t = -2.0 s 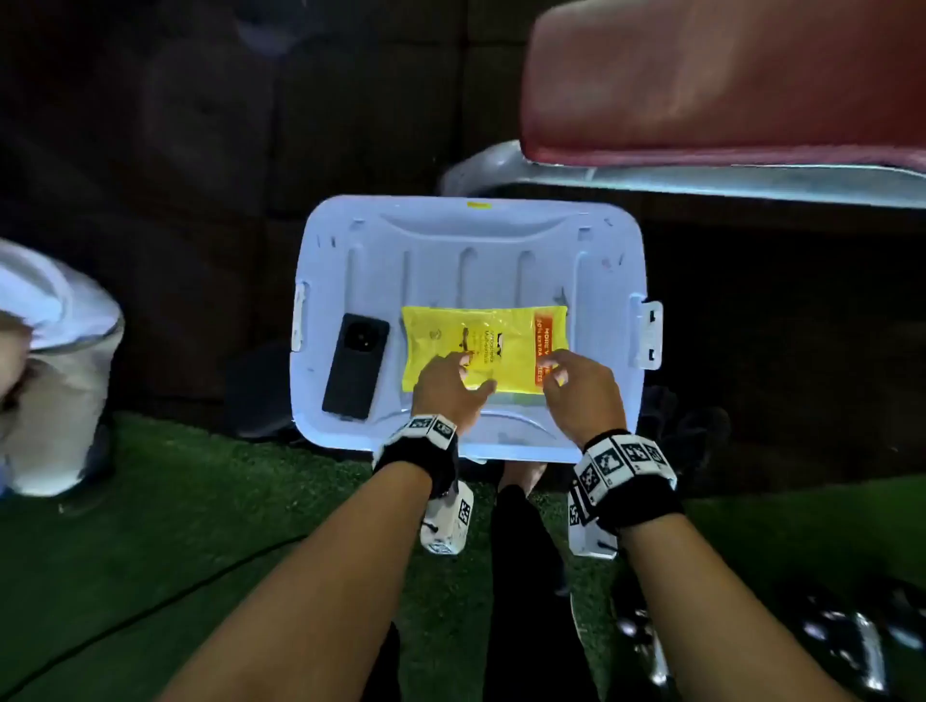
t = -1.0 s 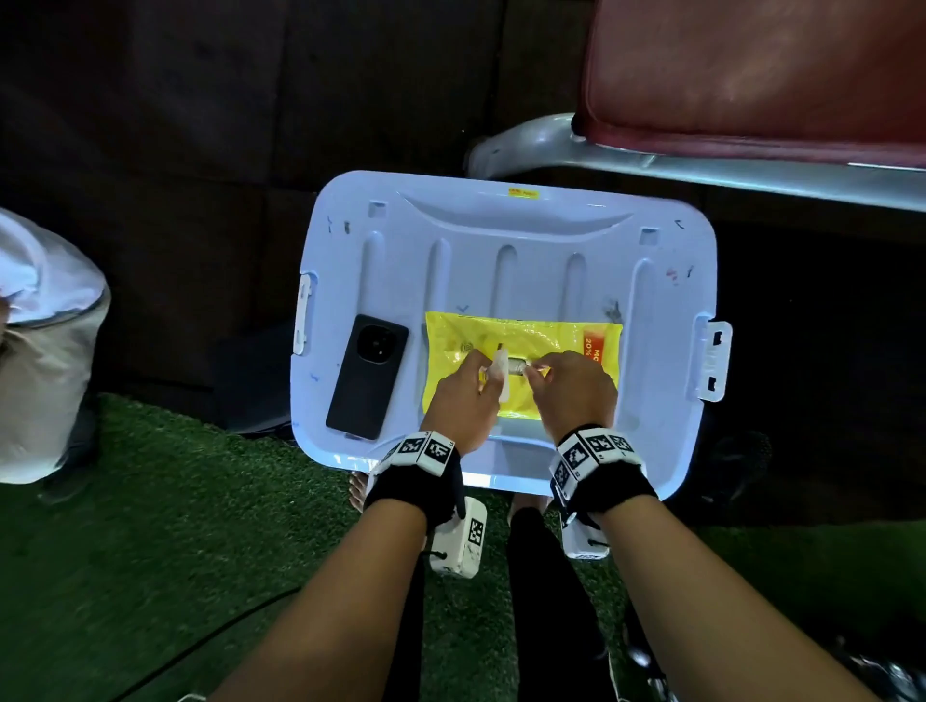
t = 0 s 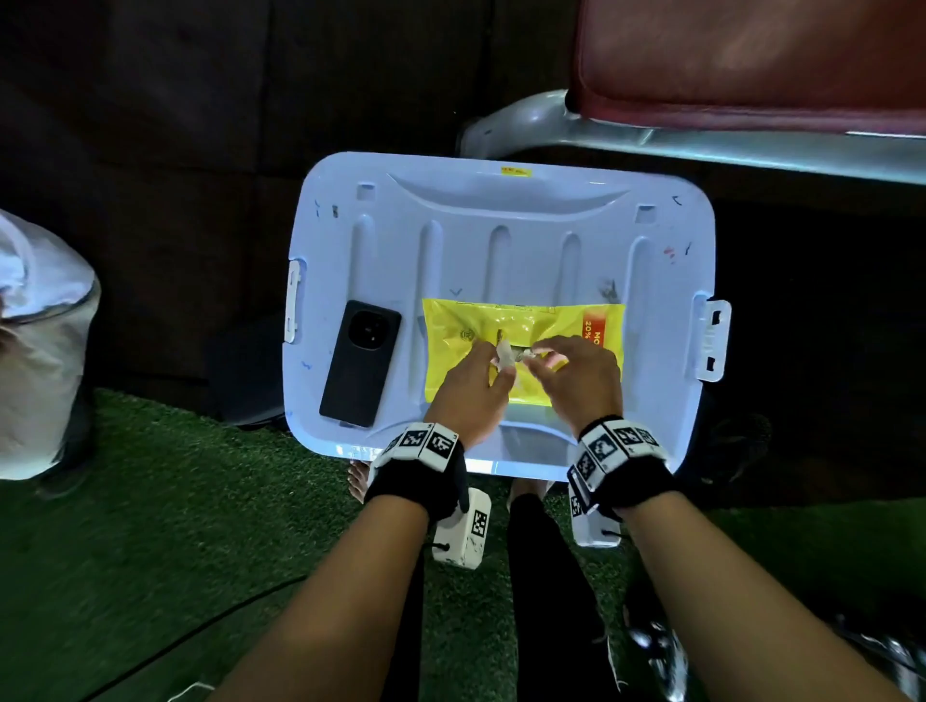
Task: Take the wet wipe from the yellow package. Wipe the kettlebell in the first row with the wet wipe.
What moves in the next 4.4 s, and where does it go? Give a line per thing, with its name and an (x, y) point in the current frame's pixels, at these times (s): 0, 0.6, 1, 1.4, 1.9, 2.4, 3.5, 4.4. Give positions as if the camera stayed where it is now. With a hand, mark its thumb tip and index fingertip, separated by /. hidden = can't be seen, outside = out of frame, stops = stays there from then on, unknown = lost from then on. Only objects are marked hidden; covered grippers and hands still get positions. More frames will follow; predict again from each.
white wet wipe: (530, 356) (532, 359) (598, 356) (580, 357) (594, 376) (722, 641) outside (664, 692)
yellow wet wipe package: (522, 352) (523, 353) (525, 354) (528, 352) (526, 354) (544, 399) hidden hidden
left hand: (514, 352)/(509, 358) (505, 368)/(495, 345) (538, 372)/(531, 355) (541, 394)/(543, 338) (547, 416)/(547, 345) (625, 584)/(654, 547) (642, 646)/(661, 622) (643, 649)/(651, 626)
right hand: (526, 358)/(532, 351) (547, 332)/(550, 334) (624, 342)/(623, 342) (580, 361)/(594, 350) (607, 383)/(603, 364) (720, 656)/(745, 654) outside (667, 698)/(660, 692)

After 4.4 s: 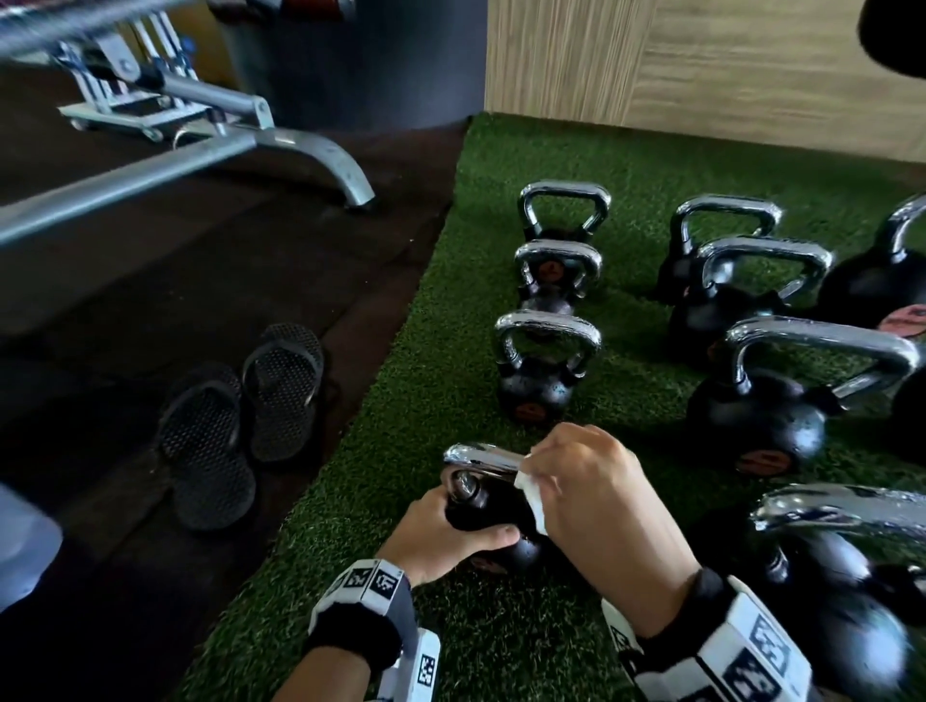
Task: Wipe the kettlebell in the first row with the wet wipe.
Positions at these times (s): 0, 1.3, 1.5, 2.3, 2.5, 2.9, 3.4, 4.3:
white wet wipe: (531, 496) (573, 535) (582, 543) (498, 474) (481, 442) (461, 444) (437, 465) (527, 450)
small black kettlebell with chrome handle: (495, 507) (511, 506) (517, 510) (517, 510) (517, 510) (515, 504) (514, 505) (532, 509)
left hand: (518, 536)/(498, 514) (520, 527)/(488, 494) (480, 568)/(469, 534) (473, 466)/(481, 431) (474, 434)/(477, 400) (463, 429)/(470, 414) (433, 452)/(438, 436) (527, 448)/(521, 421)
right hand: (547, 493)/(530, 505) (578, 525)/(580, 506) (593, 535)/(592, 520) (557, 520)/(593, 457) (567, 538)/(581, 480) (529, 536)/(542, 516) (530, 538)/(539, 518) (553, 579)/(538, 549)

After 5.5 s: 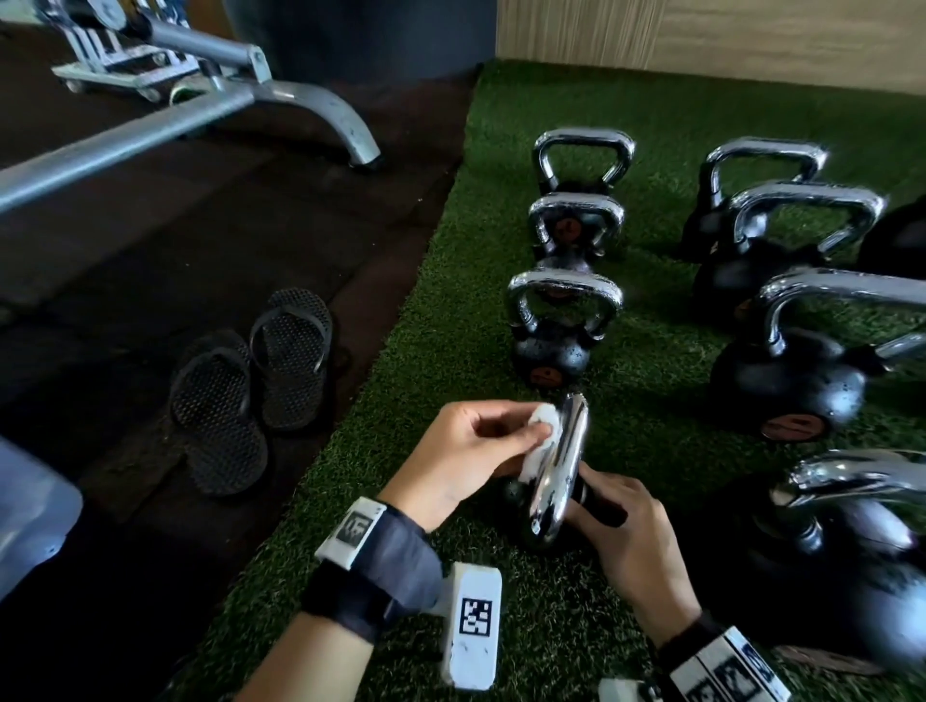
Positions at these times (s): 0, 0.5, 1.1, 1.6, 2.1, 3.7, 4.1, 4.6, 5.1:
white wet wipe: (540, 440) (514, 528) (499, 463) (560, 468) (592, 452) (523, 523) (533, 511) (547, 526) (557, 517)
small black kettlebell with chrome handle: (551, 478) (558, 480) (559, 484) (559, 484) (553, 482) (528, 456) (523, 459) (543, 474) (549, 482)
left hand: (545, 433)/(548, 409) (515, 528)/(527, 488) (491, 464)/(493, 435) (544, 448)/(555, 458) (549, 585)/(538, 424) (523, 500)/(535, 470) (556, 544)/(537, 507) (563, 556)/(569, 441) (561, 562)/(584, 453)
right hand: (561, 506)/(569, 462) (557, 503)/(567, 461) (585, 486)/(583, 441) (566, 491)/(565, 444) (588, 452)/(596, 435) (522, 520)/(533, 507) (535, 494)/(520, 499) (540, 508)/(518, 507) (551, 494)/(532, 476)

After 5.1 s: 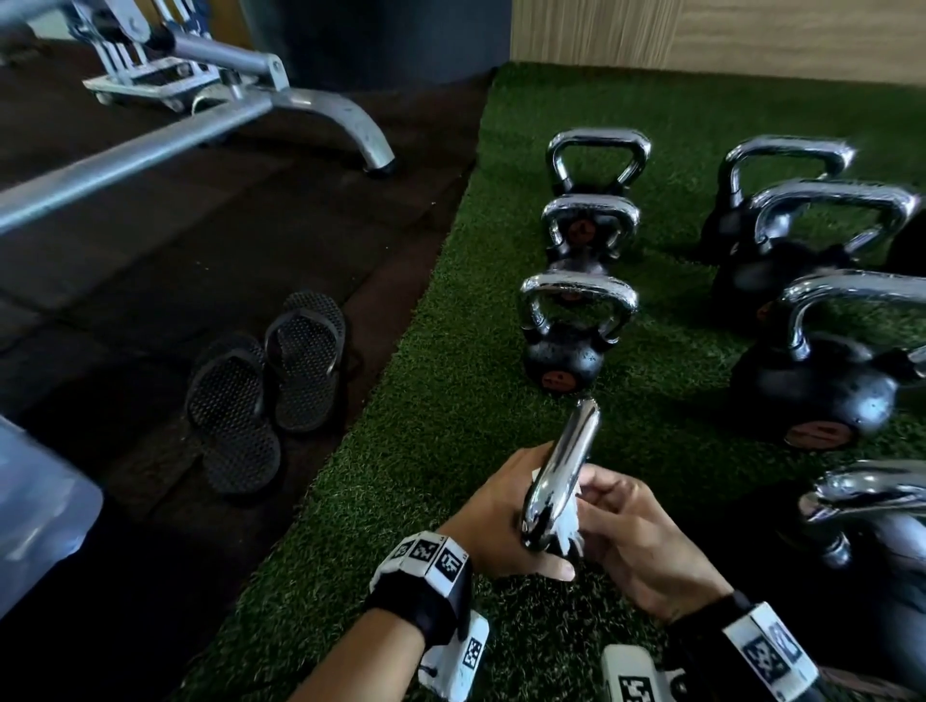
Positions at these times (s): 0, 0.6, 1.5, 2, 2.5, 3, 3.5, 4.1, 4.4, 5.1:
white wet wipe: (569, 524) (539, 454) (604, 436) (595, 490) (591, 507) (670, 320) (648, 233) (612, 258) (589, 264) (614, 283)
small black kettlebell with chrome handle: (560, 488) (562, 493) (561, 495) (532, 490) (519, 500) (543, 454) hidden hidden hidden hidden
left hand: (573, 571)/(597, 459) (564, 569)/(582, 462) (589, 581)/(554, 428) (487, 468)/(483, 420) (467, 482)/(478, 430) (471, 326)/(491, 319) (481, 337)/(481, 318) (571, 334)/(578, 312) (570, 331)/(575, 316) (566, 342)/(571, 323)
right hand: (563, 501)/(544, 482) (569, 466)/(593, 456) (596, 446)/(611, 414) (603, 507)/(602, 443) (597, 522)/(579, 484) (675, 338)/(671, 300) (652, 229)/(628, 201) (611, 257)/(594, 239) (594, 262)/(580, 246) (638, 288)/(607, 282)

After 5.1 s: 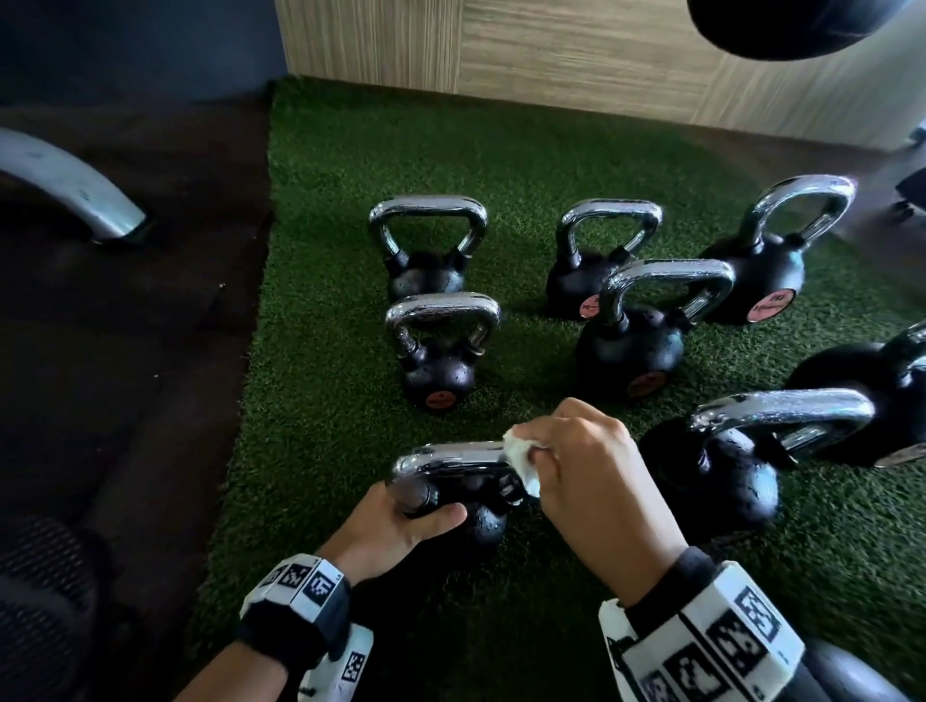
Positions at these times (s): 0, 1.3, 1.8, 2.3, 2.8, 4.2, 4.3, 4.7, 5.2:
white wet wipe: (522, 459) (523, 434) (488, 448) (479, 451) (404, 463) (447, 430) (449, 427) (449, 411) (480, 503)
small black kettlebell with chrome handle: (460, 501) (461, 514) (461, 514) (474, 501) (466, 498) (466, 479) (465, 478) (464, 482) (474, 482)
left hand: (465, 511)/(464, 480) (397, 438)/(410, 420) (454, 435)/(466, 403) (485, 458)/(497, 437) (389, 475)/(397, 443) (444, 446)/(441, 425) (446, 440)/(443, 419) (453, 422)/(454, 395) (469, 504)/(464, 488)
right hand: (553, 462)/(514, 461) (529, 427)/(524, 401) (495, 438)/(519, 394) (490, 515)/(502, 481) (487, 508)/(498, 486) (471, 499)/(480, 454) (462, 501)/(473, 453) (463, 499)/(476, 455) (469, 503)/(474, 459)

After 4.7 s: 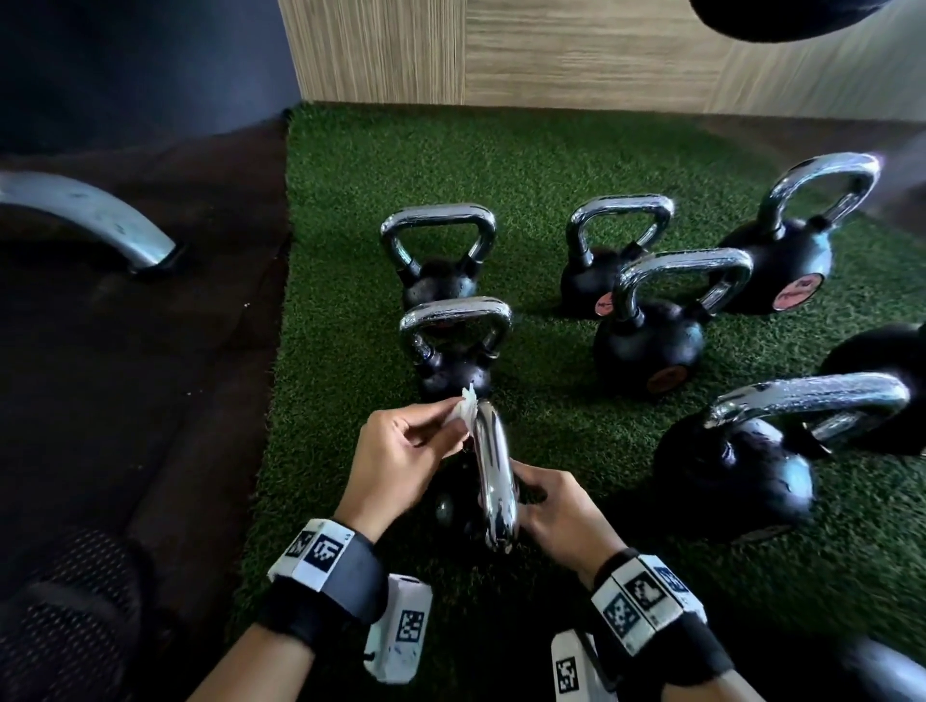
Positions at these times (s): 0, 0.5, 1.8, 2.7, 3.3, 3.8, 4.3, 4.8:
white wet wipe: (462, 414) (495, 504) (452, 422) (513, 449) (503, 412) (456, 446) (443, 500) (459, 513)
small black kettlebell with chrome handle: (482, 485) (492, 484) (488, 505) (487, 490) (481, 482) (459, 474) (436, 460) (457, 473)
left hand: (465, 425)/(466, 399) (484, 506)/(478, 489) (444, 460)/(432, 449) (512, 558)/(491, 421) (502, 556)/(485, 419) (487, 536)/(486, 455) (472, 534)/(465, 511) (481, 552)/(479, 469)
right hand: (481, 502)/(493, 458) (487, 505)/(491, 461) (452, 456)/(456, 406) (505, 446)/(503, 436) (507, 414)/(499, 398) (452, 454)/(453, 441) (435, 512)/(436, 491) (465, 510)/(447, 518)

